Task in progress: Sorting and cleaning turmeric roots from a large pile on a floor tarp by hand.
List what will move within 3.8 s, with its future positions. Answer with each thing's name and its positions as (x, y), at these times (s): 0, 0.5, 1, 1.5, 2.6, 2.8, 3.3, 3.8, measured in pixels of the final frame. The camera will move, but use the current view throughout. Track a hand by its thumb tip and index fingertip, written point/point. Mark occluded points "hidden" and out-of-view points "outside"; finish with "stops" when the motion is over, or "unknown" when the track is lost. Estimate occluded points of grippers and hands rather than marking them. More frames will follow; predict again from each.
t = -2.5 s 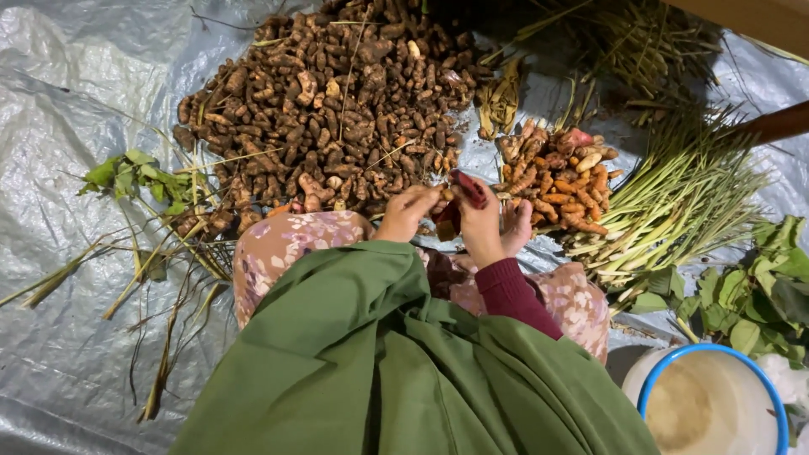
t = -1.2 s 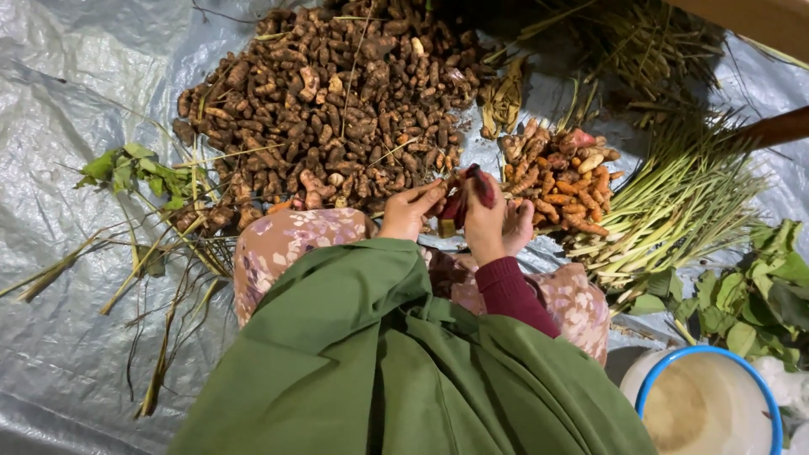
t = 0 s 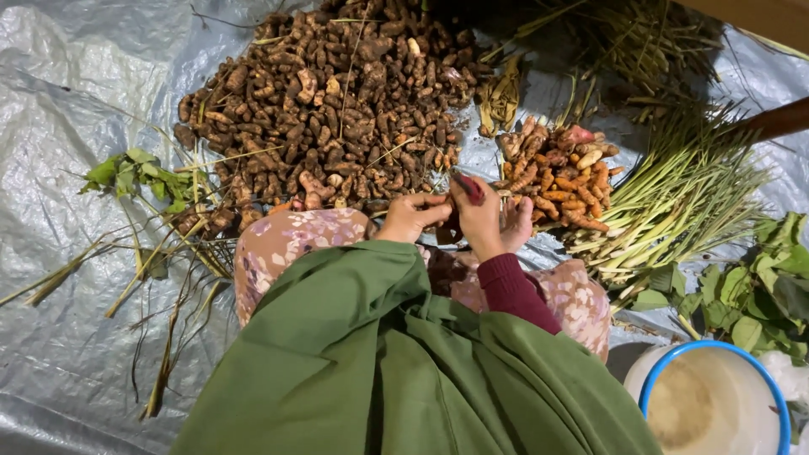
small orange turmeric root: (446, 200) (444, 200) (442, 200) (450, 193) (442, 189) (440, 194) (428, 187) hidden
left hand: (451, 214)/(442, 201) (444, 211)/(441, 195) (446, 214)/(440, 203) (446, 204)/(441, 190) (435, 190)/(440, 187) (436, 196)/(438, 200) (430, 185)/(422, 177) (435, 189)/(437, 190)
right hand: (451, 181)/(457, 191) (444, 200)/(449, 178) (448, 190)/(454, 186) (480, 169)/(477, 171) (471, 170)/(466, 178) (438, 190)/(452, 183) (438, 193)/(447, 184) (430, 200)/(438, 179)

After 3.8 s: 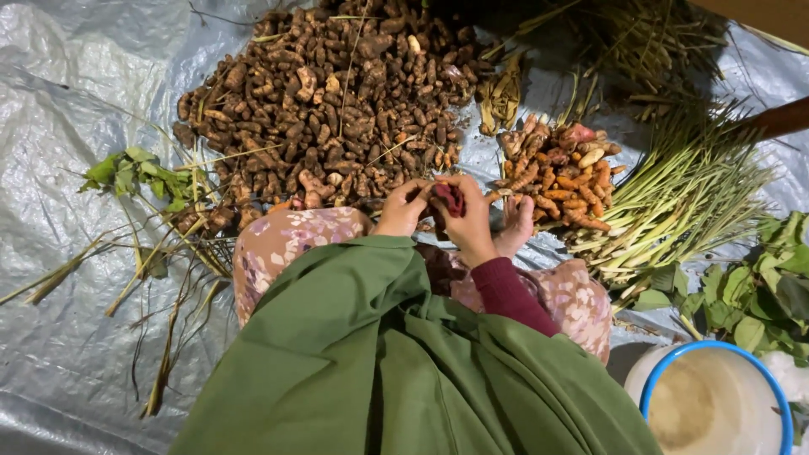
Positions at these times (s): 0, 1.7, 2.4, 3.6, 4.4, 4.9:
dark red cloth: (447, 200) (463, 188) (455, 199) (449, 200) (456, 194) (451, 192)
small orange turmeric root: hidden (438, 180) (451, 204) hidden (453, 181) (445, 184)
left hand: (433, 188)/(435, 189) (435, 191)/(431, 173) (445, 213)/(445, 202) (446, 201)/(444, 198) (431, 181)/(426, 160) (442, 189)/(425, 186)
right hand: (428, 199)/(436, 178) (523, 185)/(493, 162) (471, 174)/(458, 184) (462, 181)/(460, 187) (459, 171)/(461, 168) (452, 184)/(455, 182)

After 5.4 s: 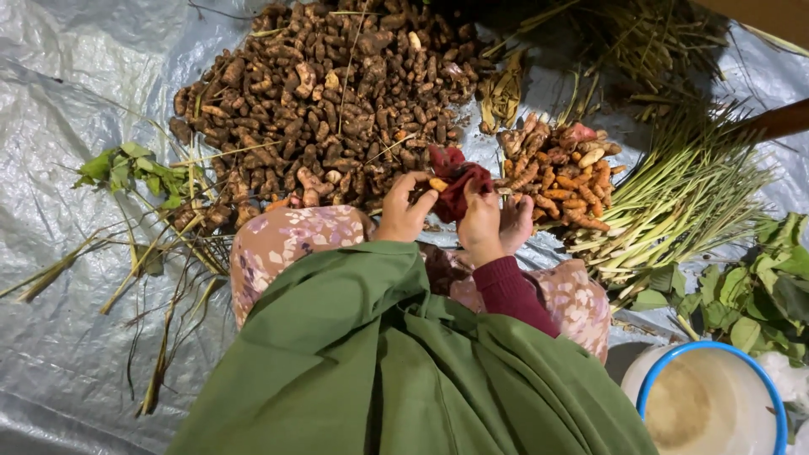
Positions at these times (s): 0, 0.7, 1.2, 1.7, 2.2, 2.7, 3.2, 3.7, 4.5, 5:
dark red cloth: (458, 182) (437, 196) (459, 187) (465, 184) (463, 203) (447, 193) (451, 206) (453, 207) (456, 211) (556, 184)
small orange turmeric root: (437, 185) (440, 185) (441, 185) (435, 186) (453, 193) (434, 184) (448, 190) (442, 198) (446, 196) (498, 131)
left hand: (434, 190)/(432, 178) (437, 189)/(434, 182) (439, 192)/(436, 179) (429, 183)/(436, 183) (444, 194)/(447, 192) (431, 189)/(435, 179) (443, 199)/(442, 185) (444, 204)/(443, 190) (444, 201)/(439, 187) (374, 182)/(367, 179)
right hand: (469, 203)/(472, 178) (443, 190)/(443, 171) (472, 175)/(470, 172) (470, 196)/(468, 176) (479, 175)/(471, 177) (450, 184)/(447, 186) (467, 184)/(464, 177) (464, 182)/(460, 186) (456, 186)/(456, 188) (620, 172)/(595, 156)

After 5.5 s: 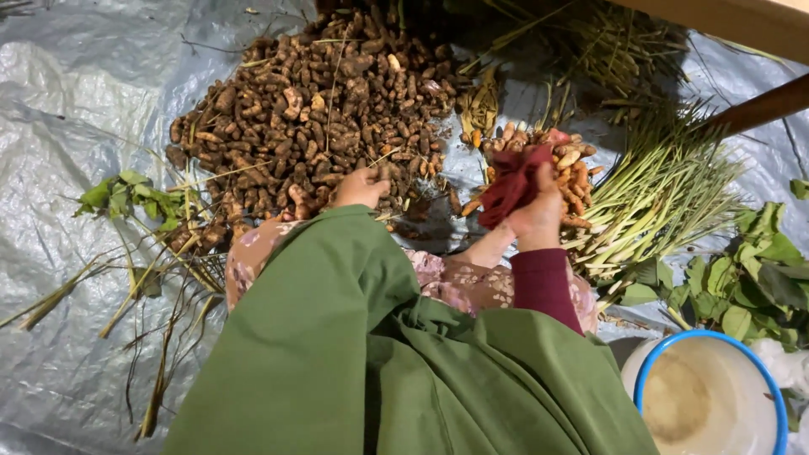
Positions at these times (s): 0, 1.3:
dark red cloth: (512, 181) (435, 198)
small brown turmeric root: (375, 176) (425, 198)
left hand: (390, 182)/(378, 173) (426, 201)/(425, 203)
right hand: (557, 157)/(536, 154) (427, 196)/(431, 195)

